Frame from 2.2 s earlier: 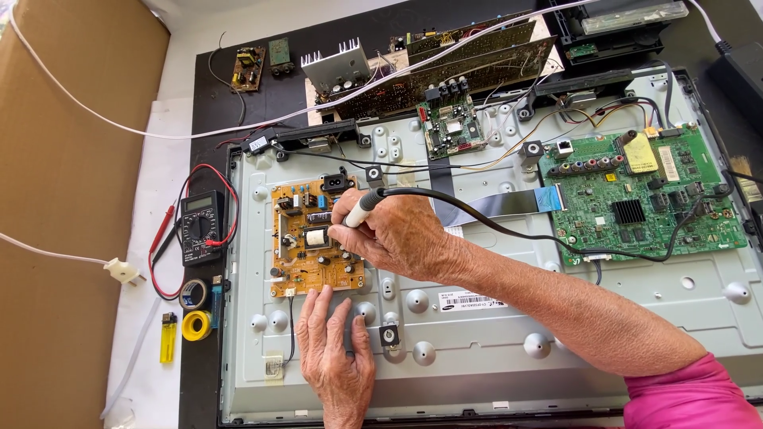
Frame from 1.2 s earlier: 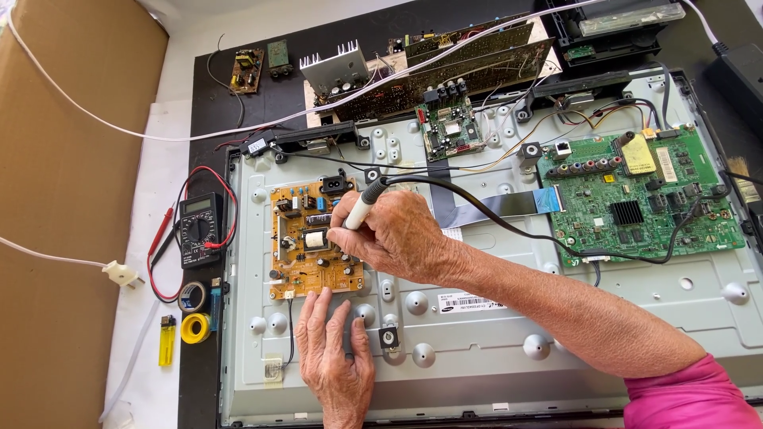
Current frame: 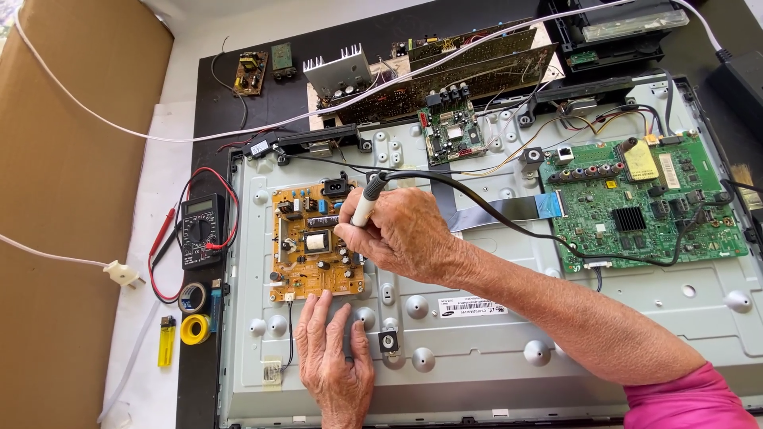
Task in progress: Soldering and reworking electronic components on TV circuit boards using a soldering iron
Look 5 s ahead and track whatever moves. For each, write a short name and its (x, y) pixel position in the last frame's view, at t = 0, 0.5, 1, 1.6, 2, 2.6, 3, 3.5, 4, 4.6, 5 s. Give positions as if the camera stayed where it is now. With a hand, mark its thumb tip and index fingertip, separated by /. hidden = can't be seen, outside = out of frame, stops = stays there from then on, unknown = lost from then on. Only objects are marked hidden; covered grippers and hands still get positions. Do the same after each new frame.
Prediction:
white and gray soldering iron: (362, 212) (367, 205) (368, 206) (368, 207) (371, 203) (370, 202) (371, 200) (368, 201) (383, 178) (378, 188) (380, 179)
right hand: (339, 226)/(352, 229) (349, 218)/(356, 218) (350, 218)/(358, 220) (350, 219)/(357, 219) (351, 215)/(358, 213) (352, 217)/(357, 214) (353, 212)/(358, 213) (347, 213)/(356, 214) (357, 201)/(367, 200) (356, 206)/(365, 204) (356, 199)/(364, 194)

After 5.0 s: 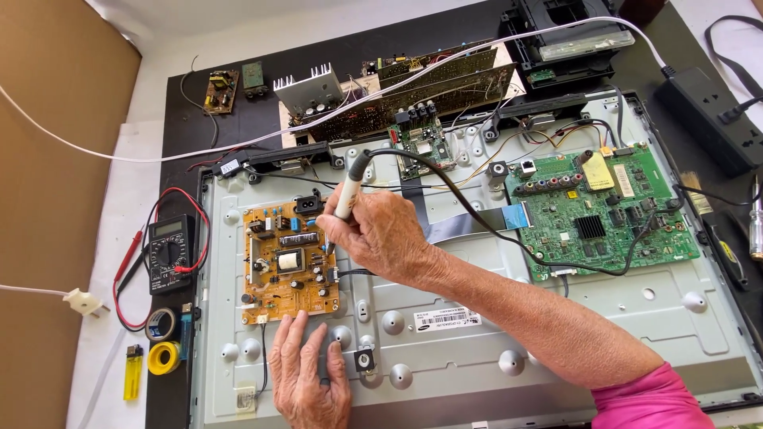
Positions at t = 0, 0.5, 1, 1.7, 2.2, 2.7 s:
white and gray soldering iron: (347, 198) (357, 184) (356, 189) (351, 194) (348, 202) (346, 205)
right hand: (323, 218)/(332, 214) (325, 191)/(336, 192) (327, 197)/(335, 196) (323, 200)/(333, 205) (325, 206)/(330, 206) (322, 212)/(327, 211)

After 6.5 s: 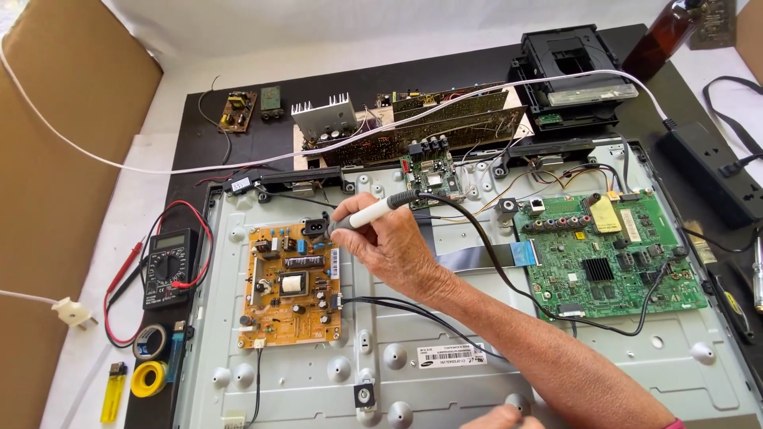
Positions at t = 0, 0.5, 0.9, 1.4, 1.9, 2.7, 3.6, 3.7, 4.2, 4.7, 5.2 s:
white and gray soldering iron: (366, 214) (346, 239) (476, 157) outside (723, 201) (667, 216) (652, 228) (654, 226) (660, 217) (661, 215) (667, 214)
right hand: (334, 230)/(338, 217) (321, 247)/(322, 237) (400, 175)/(396, 166) outside (693, 197)/(668, 205) (620, 215)/(613, 211) (602, 223)/(602, 220) (603, 223)/(603, 220) (607, 216)/(604, 219) (611, 213)/(604, 219) (613, 212)/(607, 219)

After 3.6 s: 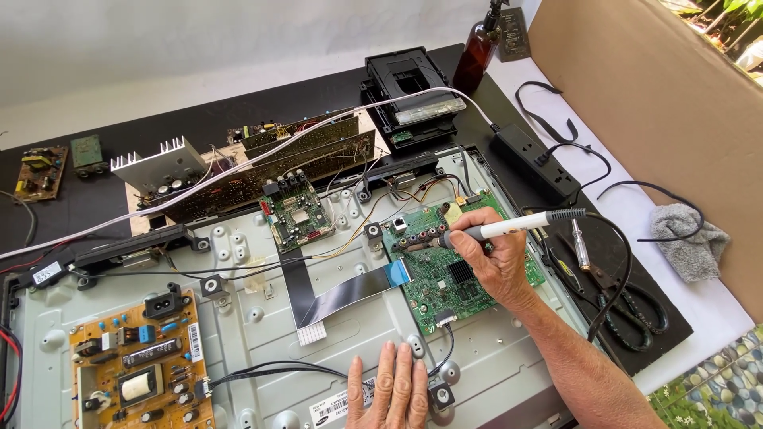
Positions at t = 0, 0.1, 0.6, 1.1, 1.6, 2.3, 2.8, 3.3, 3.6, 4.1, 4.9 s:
white and gray soldering iron: (491, 230) (493, 228) (495, 219) (496, 217) (500, 215) (498, 229) (497, 250) (497, 220) (509, 221) (503, 223) (515, 228)
left hand: (422, 390)/(421, 362) (420, 390)/(421, 363) (420, 390)/(421, 363) (422, 392)/(422, 365) (436, 400)/(423, 365) (424, 378)/(421, 364) (424, 385)/(422, 363) (427, 393)/(424, 363) (427, 393)/(424, 363) (426, 393)/(424, 363) (424, 384)/(423, 362)
right hand: (454, 234)/(455, 230) (455, 233)/(455, 229) (456, 226)/(456, 228) (460, 222)/(457, 227) (461, 221)/(459, 227) (457, 233)/(455, 232) (451, 244)/(452, 246) (456, 237)/(454, 224) (468, 228)/(468, 222) (462, 231)/(462, 226) (479, 229)/(474, 229)

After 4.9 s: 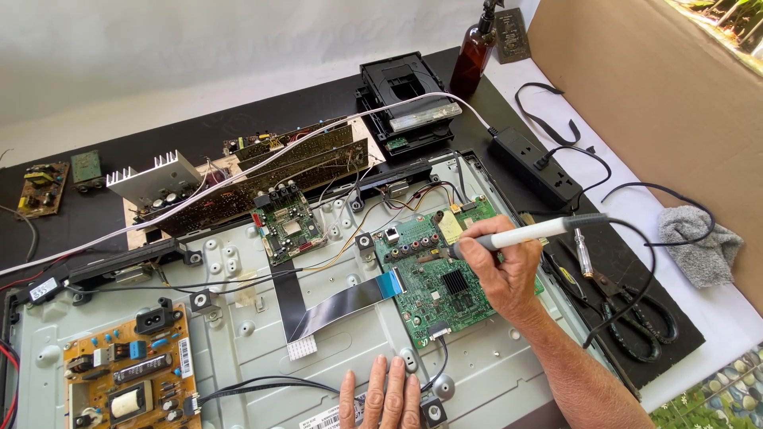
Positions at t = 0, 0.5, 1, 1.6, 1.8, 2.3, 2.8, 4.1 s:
white and gray soldering iron: (505, 238) (503, 245) (501, 250) (501, 257) (499, 255) (498, 258) (499, 252) (504, 243)
left hand: (415, 400)/(415, 377) (414, 396)/(416, 379) (416, 402)/(417, 378) (410, 419)/(415, 378) outside/(416, 380) outside/(414, 381) outside/(414, 381) (412, 423)/(416, 380)
right hand: (468, 240)/(464, 240) (465, 248)/(464, 253) (463, 250)/(463, 254) (461, 257)/(463, 260) (461, 256)/(461, 257) (460, 258)/(460, 261) (462, 253)/(462, 255) (466, 243)/(466, 243)

